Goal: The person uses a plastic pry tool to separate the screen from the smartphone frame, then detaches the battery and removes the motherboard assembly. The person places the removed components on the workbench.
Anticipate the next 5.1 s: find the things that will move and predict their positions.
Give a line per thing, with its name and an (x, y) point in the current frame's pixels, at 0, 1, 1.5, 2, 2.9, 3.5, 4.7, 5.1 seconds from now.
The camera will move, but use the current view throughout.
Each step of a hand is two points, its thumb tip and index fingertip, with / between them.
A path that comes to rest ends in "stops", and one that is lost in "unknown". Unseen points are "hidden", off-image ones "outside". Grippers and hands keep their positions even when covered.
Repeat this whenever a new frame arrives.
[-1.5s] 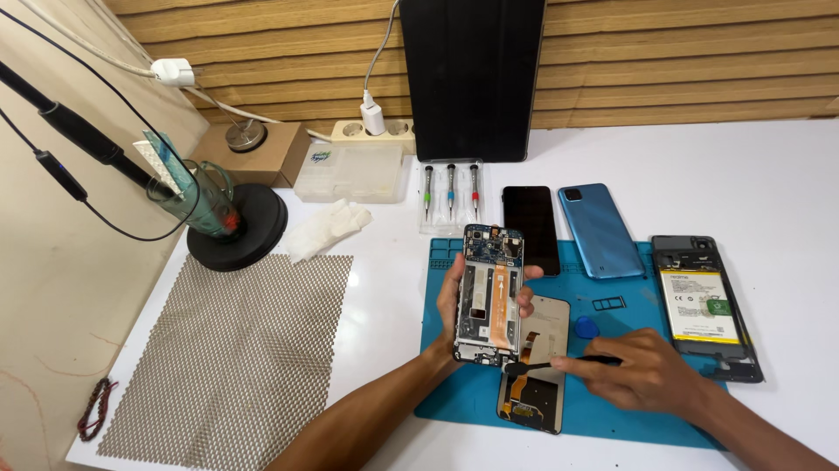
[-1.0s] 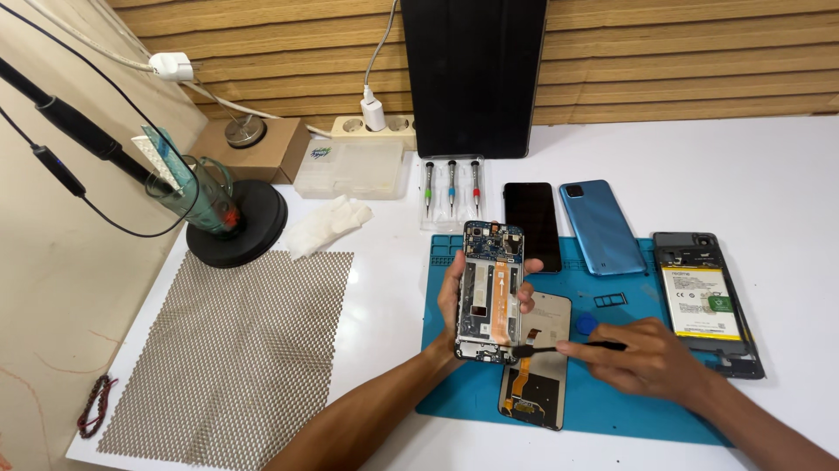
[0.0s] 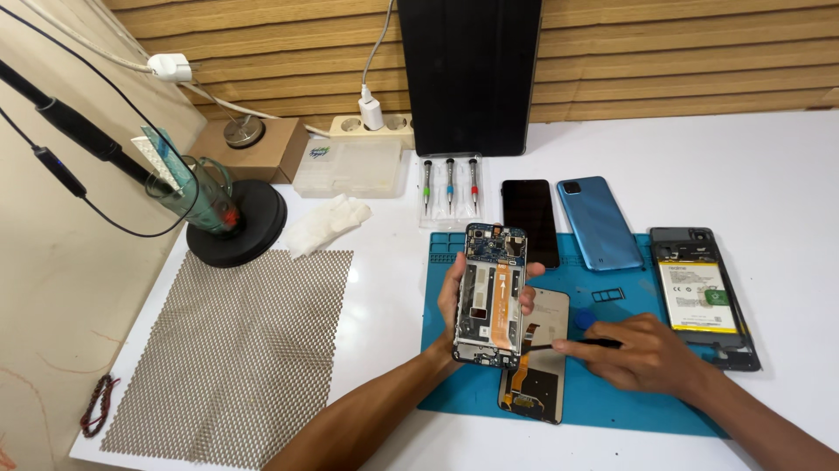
opened smartphone frame with motherboard: (490, 294) (508, 270) (505, 273) (503, 270) (517, 306) (517, 289) (557, 321) (561, 320)
black brush with white bristles: (566, 345) (565, 336) (557, 339) (577, 344) (588, 322) (620, 289) (625, 275) (619, 279)
left hand: (457, 256)/(530, 265) (503, 253)/(513, 238) (501, 252)/(517, 243) (511, 262)/(503, 225) (529, 295)/(523, 242) (528, 291)/(506, 223) (564, 332)/(548, 259) (565, 335)/(550, 261)
right hand: (579, 362)/(558, 350) (585, 343)/(563, 331) (578, 348)/(554, 336) (589, 348)/(568, 336) (606, 325)/(586, 313) (627, 296)/(612, 276) (603, 308)/(607, 289) (597, 313)/(606, 290)

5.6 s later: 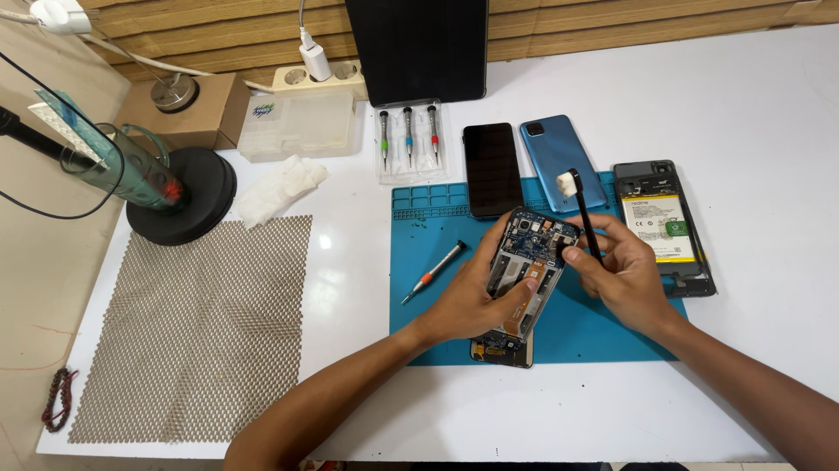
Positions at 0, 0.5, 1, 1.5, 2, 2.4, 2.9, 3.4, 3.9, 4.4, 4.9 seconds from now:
opened smartphone frame with motherboard: (527, 272) (514, 296) (485, 273) (481, 270) (483, 277) (484, 279) (475, 255) (491, 271) (488, 267) (484, 258) (485, 255)
black brush with white bristles: (586, 222) (579, 237) (561, 242) (556, 247) (564, 244) (566, 244) (659, 156) (626, 209) (605, 212) stops
left hand: (534, 287)/(516, 213) (538, 280)/(525, 255) (511, 242)/(489, 227) (498, 260)/(486, 218) (503, 268)/(492, 224) (504, 267)/(491, 227) (486, 226)/(468, 199) (493, 239)/(485, 217) (484, 243)/(477, 216) (471, 243)/(466, 215) (466, 241)/(466, 223)
right hand: (570, 254)/(568, 234) (555, 270)/(559, 270) (571, 254)/(562, 236) (572, 263)/(552, 243) (573, 256)/(550, 248) (579, 259)/(559, 244) (658, 180)/(655, 167) (616, 214)/(629, 206) (564, 220)/(563, 213) (515, 253)/(503, 241) (517, 258)/(508, 240)

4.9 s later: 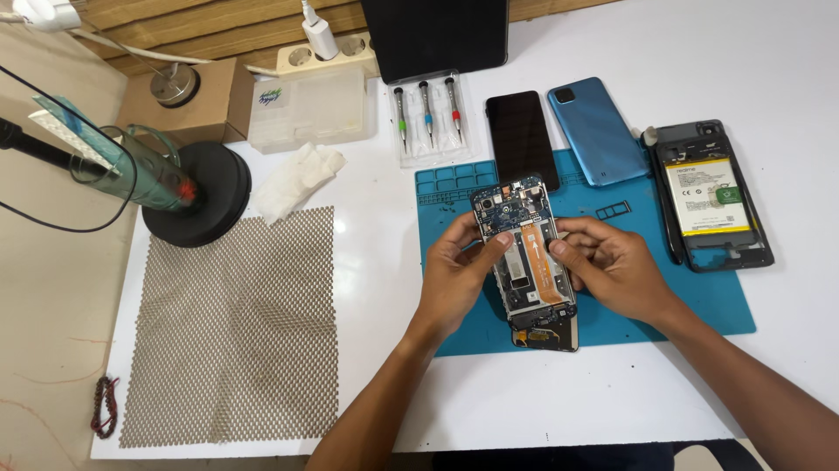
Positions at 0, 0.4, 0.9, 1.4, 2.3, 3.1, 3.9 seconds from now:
opened smartphone frame with motherboard: (524, 251) (527, 257) (527, 261) (532, 264) (534, 258) (568, 285) (554, 275)
left hand: (506, 239)/(502, 218) (509, 243)/(508, 223) (509, 246)/(509, 229) (513, 247)/(513, 227) (506, 246)/(510, 223) (542, 275)/(546, 245) (540, 261)/(546, 236)

